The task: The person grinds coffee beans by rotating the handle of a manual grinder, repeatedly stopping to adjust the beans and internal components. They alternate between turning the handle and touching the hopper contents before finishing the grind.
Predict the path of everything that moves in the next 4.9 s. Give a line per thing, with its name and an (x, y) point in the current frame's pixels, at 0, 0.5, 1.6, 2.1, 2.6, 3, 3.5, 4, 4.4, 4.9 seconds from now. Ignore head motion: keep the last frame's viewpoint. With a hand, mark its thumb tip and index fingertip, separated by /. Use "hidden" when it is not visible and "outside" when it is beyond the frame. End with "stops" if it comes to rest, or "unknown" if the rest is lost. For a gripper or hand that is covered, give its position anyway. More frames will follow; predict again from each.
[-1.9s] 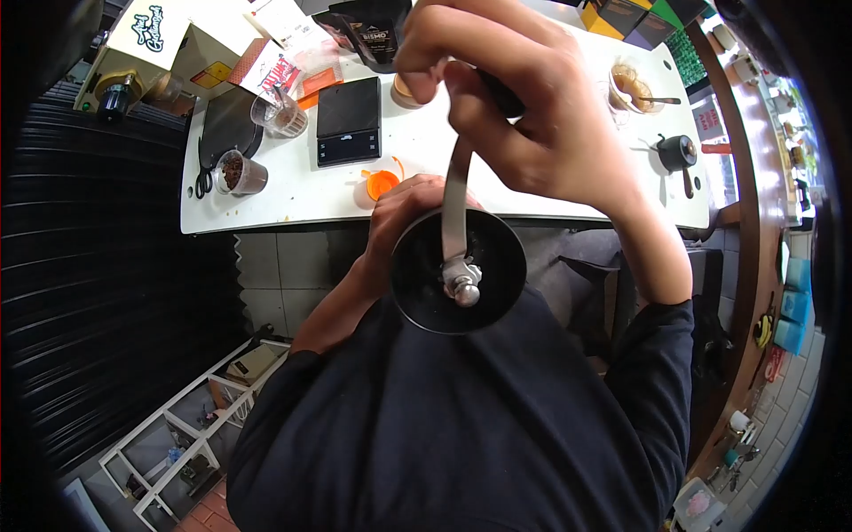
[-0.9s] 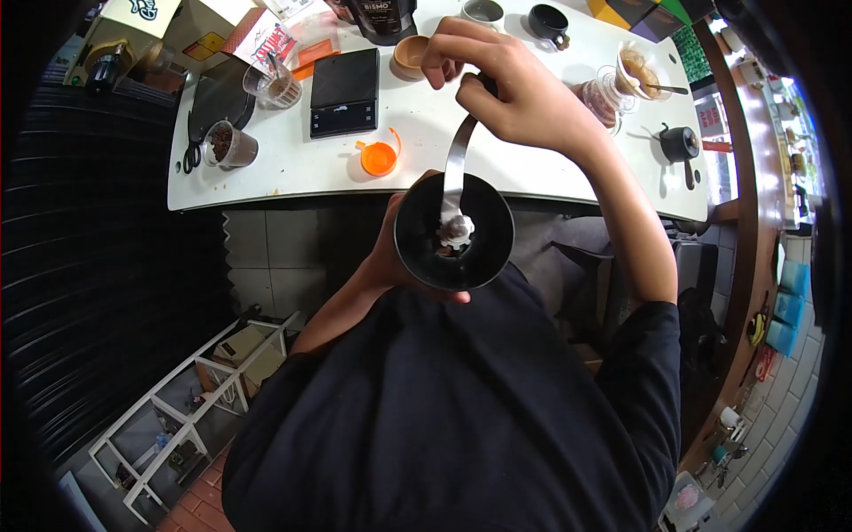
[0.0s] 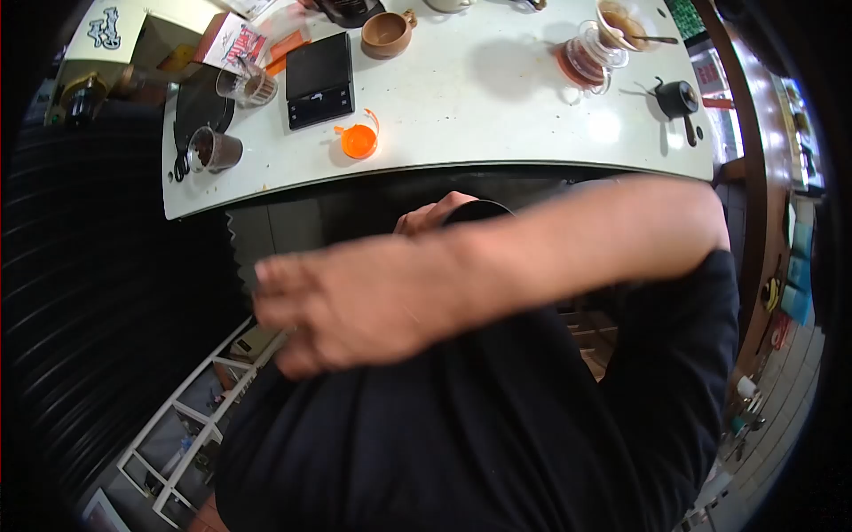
black manual coffee grinder: (477, 213) (398, 227) (403, 250) (418, 233) (413, 273) (391, 261) (385, 249) (359, 198) (361, 201) (357, 182)
left hand: (488, 293)/(473, 214) (425, 286)/(399, 205) (430, 303)/(410, 208) (435, 295)/(425, 196) (442, 264)/(420, 211) (412, 217)/(390, 189) (424, 227)/(387, 184) (361, 272)/(405, 182) (390, 264)/(363, 154) (359, 227)/(368, 131)
right hand: (315, 363)/(288, 350) (487, 215)/(468, 210) (483, 195)/(468, 185) (515, 228)/(499, 238) (529, 209)/(467, 203) (521, 201)/(461, 200) (525, 185)/(444, 183) (472, 132)/(383, 129) (467, 135)/(407, 144) (467, 125)/(392, 128)

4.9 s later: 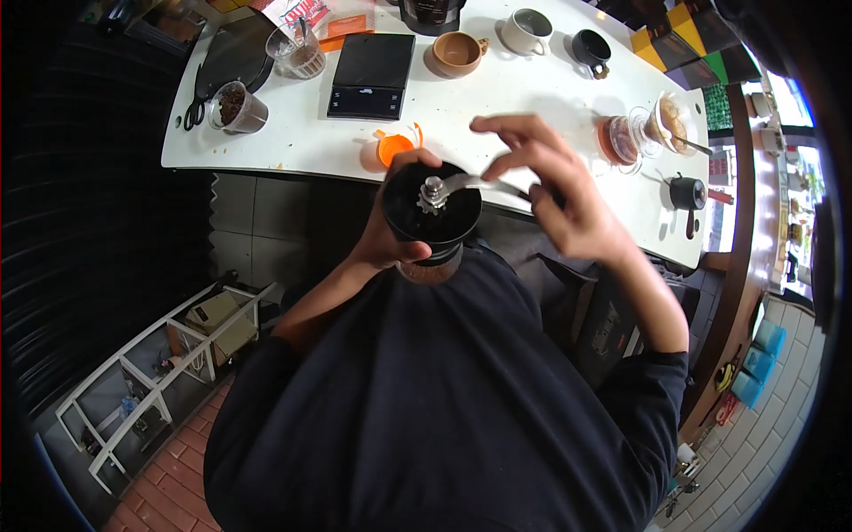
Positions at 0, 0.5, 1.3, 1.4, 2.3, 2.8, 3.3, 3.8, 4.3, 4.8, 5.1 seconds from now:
black manual coffee grinder: (431, 214) (435, 235) (479, 231) (483, 225) (478, 256) (507, 271) (442, 228) (496, 292) (427, 220) (477, 256) (404, 203)
left hand: (428, 263)/(441, 159) (420, 281)/(450, 179) (503, 260)/(485, 192) (503, 247)/(478, 187) (479, 314)/(490, 239) (493, 313)/(503, 233) (463, 286)/(452, 216) (471, 325)/(472, 236) (451, 283)/(430, 195) (483, 307)/(484, 212) (443, 250)/(410, 180)
right hand: (551, 198)/(494, 181) (532, 307)/(521, 312) (587, 248)/(585, 266) (586, 240)/(588, 256) (484, 144)/(440, 138) (359, 285)/(325, 289) (483, 370)/(479, 371) (323, 329)/(290, 329) (526, 278)/(527, 292) (339, 184)/(320, 172) (511, 181)/(492, 174)

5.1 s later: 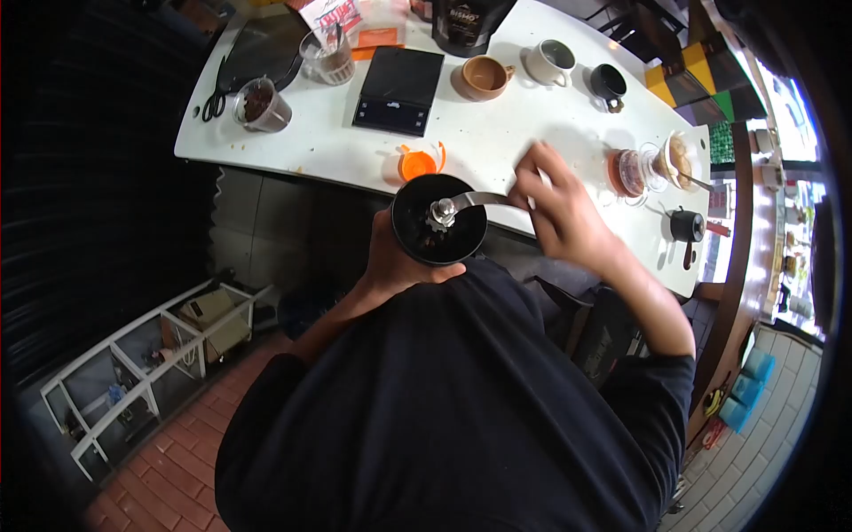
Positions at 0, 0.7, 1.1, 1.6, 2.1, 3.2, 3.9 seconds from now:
black manual coffee grinder: (438, 221) (496, 258) (484, 243) (473, 228) (448, 218) (444, 197) (506, 257)
left hand: (470, 268)/(443, 199) (497, 305)/(494, 218) (488, 293)/(480, 206) (489, 284)/(473, 208) (467, 274)/(445, 192) (461, 251)/(450, 184) (507, 281)/(503, 221)
right hand: (539, 210)/(524, 202) (384, 166)/(369, 160) (445, 97)/(427, 95) (465, 79)/(456, 81) (495, 105)/(486, 100) (530, 252)/(524, 256) (371, 199)/(362, 186)

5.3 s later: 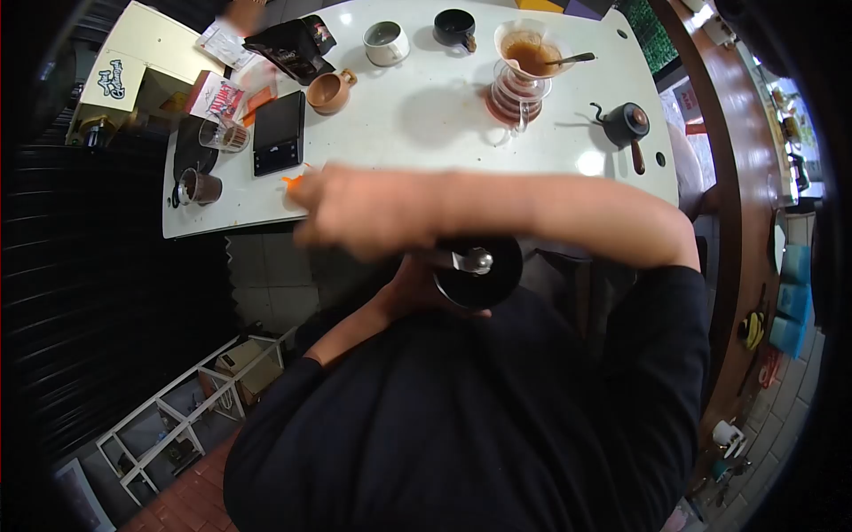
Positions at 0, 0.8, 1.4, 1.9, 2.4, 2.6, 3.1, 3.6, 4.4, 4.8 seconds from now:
black manual coffee grinder: (477, 270) (426, 218) (384, 252) (403, 230) (356, 226) (371, 217) (390, 239) (372, 247) (340, 193) (321, 191)
left hand: (476, 312)/(459, 229) (450, 285)/(422, 226) (397, 296)/(386, 234) (417, 302)/(414, 250) (382, 260)/(374, 220) (392, 252)/(391, 213) (402, 292)/(399, 219) (367, 296)/(376, 227) (310, 216)/(365, 173) (322, 240)/(329, 166)
right hand: (339, 231)/(307, 233) (323, 338)/(287, 323) (390, 172)/(372, 172) (284, 315)/(262, 309) (384, 296)/(364, 298) (288, 338)/(269, 334) (291, 202)/(272, 206) (405, 165)/(391, 167) (408, 137)/(394, 129) (393, 156)/(379, 132)

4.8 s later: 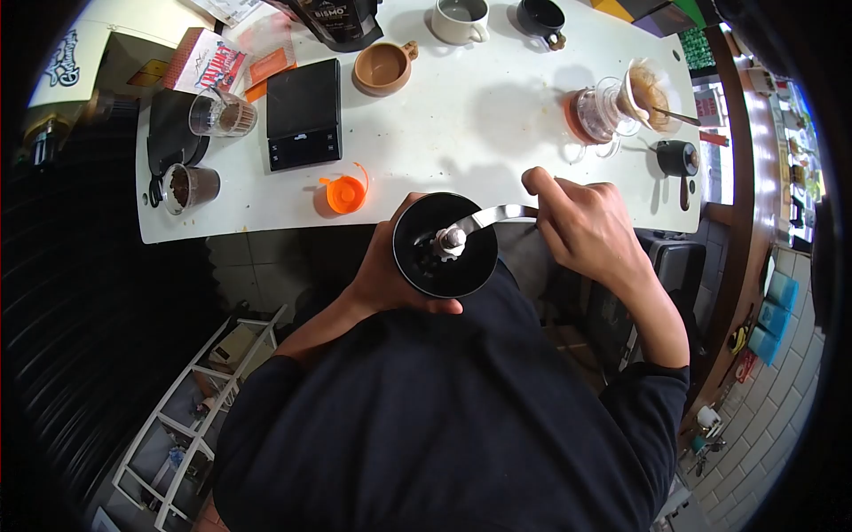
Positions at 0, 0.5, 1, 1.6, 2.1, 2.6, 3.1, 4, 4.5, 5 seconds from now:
black manual coffee grinder: (446, 245) (431, 214) (411, 181) (422, 208) (428, 198) (404, 166) (474, 159) (484, 225) (460, 241) (445, 252)
left hand: (464, 318)/(448, 205) (449, 287)/(436, 169) (435, 168)/(410, 116) (450, 267)/(426, 167) (457, 250)/(429, 163) (419, 222)/(419, 150) (461, 265)/(466, 196) (445, 272)/(481, 193) (433, 287)/(474, 213) (417, 294)/(462, 222)
right hand: (541, 211)/(535, 182) (463, 283)/(475, 154) (473, 222)/(543, 55) (466, 237)/(511, 153) (468, 240)/(518, 183) (512, 209)/(474, 197) (308, 263)/(278, 249) (448, 101)/(433, 92) (538, 176)/(536, 175) (535, 265)/(522, 259)

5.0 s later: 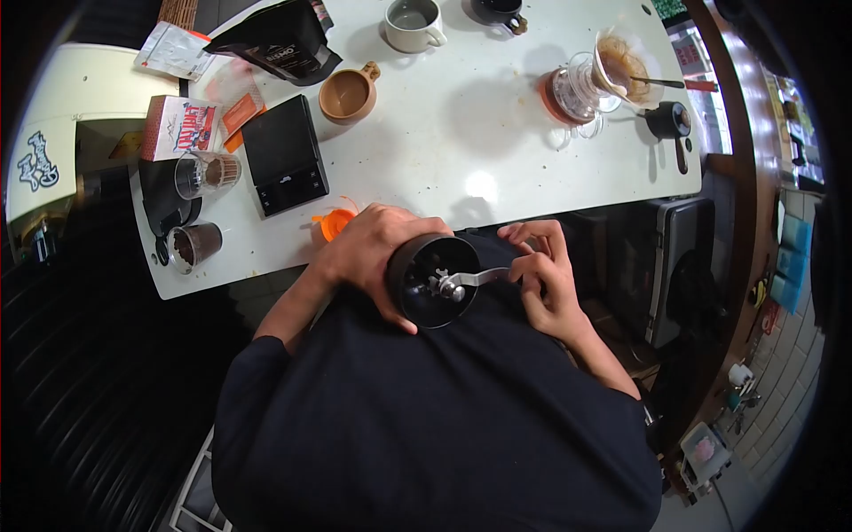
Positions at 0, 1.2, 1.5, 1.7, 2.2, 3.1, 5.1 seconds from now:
black manual coffee grinder: (435, 279) (422, 216) (422, 206) (437, 191) (472, 261) (460, 207) (452, 185)
left hand: (415, 324)/(447, 248) (441, 285)/(431, 171) (443, 258)/(441, 181) (456, 253)/(454, 179) (448, 316)/(472, 220) (461, 266)/(461, 185) (456, 227)/(442, 179)
right hand: (528, 274)/(512, 273) (506, 149)/(475, 153) (516, 217)/(495, 230) (454, 313)/(451, 318) (321, 230)/(297, 236) (386, 376)/(349, 360) (319, 350)/(282, 350)

